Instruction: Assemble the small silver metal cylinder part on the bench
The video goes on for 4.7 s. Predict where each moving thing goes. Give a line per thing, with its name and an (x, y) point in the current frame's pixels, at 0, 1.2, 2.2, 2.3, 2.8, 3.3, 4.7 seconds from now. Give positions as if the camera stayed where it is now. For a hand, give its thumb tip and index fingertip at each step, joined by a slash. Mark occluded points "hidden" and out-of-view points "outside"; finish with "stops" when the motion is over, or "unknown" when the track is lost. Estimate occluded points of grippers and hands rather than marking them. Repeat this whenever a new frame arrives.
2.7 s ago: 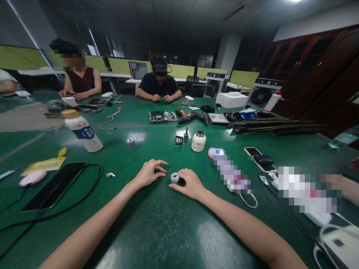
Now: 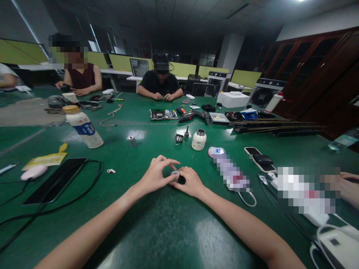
silver metal cylinder: (175, 176) (175, 177) (175, 177) (176, 177) (175, 176) (174, 175) (175, 164)
left hand: (177, 175)/(180, 165) (163, 169)/(165, 164) (175, 170)/(177, 163) (176, 173)/(180, 165) (164, 160)/(164, 156) (162, 162)/(163, 159) (172, 159)/(169, 154)
right hand: (170, 184)/(175, 179) (170, 185)/(176, 179) (170, 185)/(174, 177) (170, 185)/(174, 177) (170, 185)/(176, 179) (169, 182)/(176, 177) (169, 166)/(174, 162)

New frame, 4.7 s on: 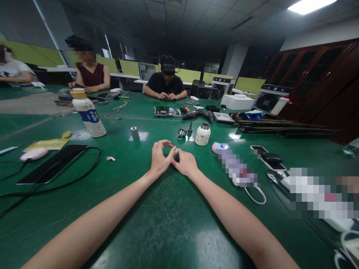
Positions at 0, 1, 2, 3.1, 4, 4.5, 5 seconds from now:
left hand: (174, 148)/(171, 144) (176, 149)/(172, 144) (175, 147)/(170, 146) (171, 144)/(173, 143) (174, 139)/(175, 138) (174, 138)/(173, 134) (176, 142)/(176, 134)

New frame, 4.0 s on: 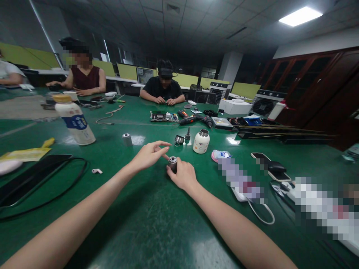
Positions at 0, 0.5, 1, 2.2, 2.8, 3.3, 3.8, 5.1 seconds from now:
left hand: (170, 149)/(171, 146) (170, 148)/(169, 143) (172, 153)/(172, 143) (173, 157)/(175, 153) (175, 160)/(175, 151) (160, 157)/(160, 150) (155, 164)/(158, 155) (172, 158)/(177, 154)

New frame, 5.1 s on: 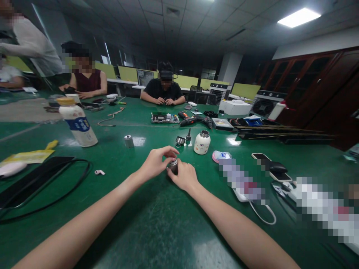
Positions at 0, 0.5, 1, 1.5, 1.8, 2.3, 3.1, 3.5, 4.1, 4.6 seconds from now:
left hand: (174, 158)/(178, 155) (173, 157)/(176, 151) (175, 161)/(175, 154) (175, 160)/(176, 150) (176, 160)/(174, 153) (174, 154)/(172, 148) (174, 158)/(175, 153) (176, 159)/(173, 153) (174, 160)/(175, 147) (169, 152)/(168, 146)

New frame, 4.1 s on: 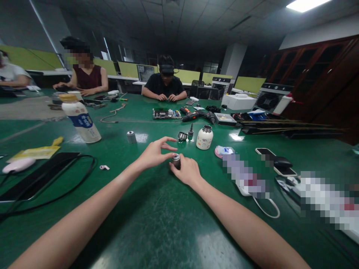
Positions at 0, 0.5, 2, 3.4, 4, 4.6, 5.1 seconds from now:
left hand: (177, 155)/(177, 142) (171, 148)/(170, 141) (177, 155)/(179, 150) (162, 150)/(163, 143) (158, 158)/(160, 151) (176, 155)/(181, 148) (177, 155)/(181, 149)

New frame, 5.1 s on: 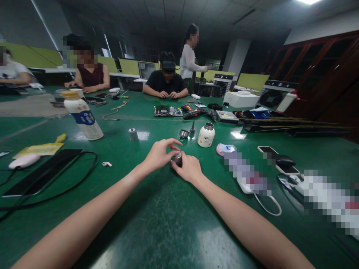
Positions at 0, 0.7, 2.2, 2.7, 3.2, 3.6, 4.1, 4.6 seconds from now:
tiny silver metal insert: (178, 152) (169, 137) hidden (178, 152) (153, 121) (178, 153) hidden hidden
left hand: (179, 152)/(182, 146) (173, 137)/(171, 141) (173, 151)/(174, 142) (178, 154)/(181, 145) (156, 121)/(158, 129) (179, 152)/(180, 145) (166, 146)/(166, 142) (164, 152)/(161, 147)

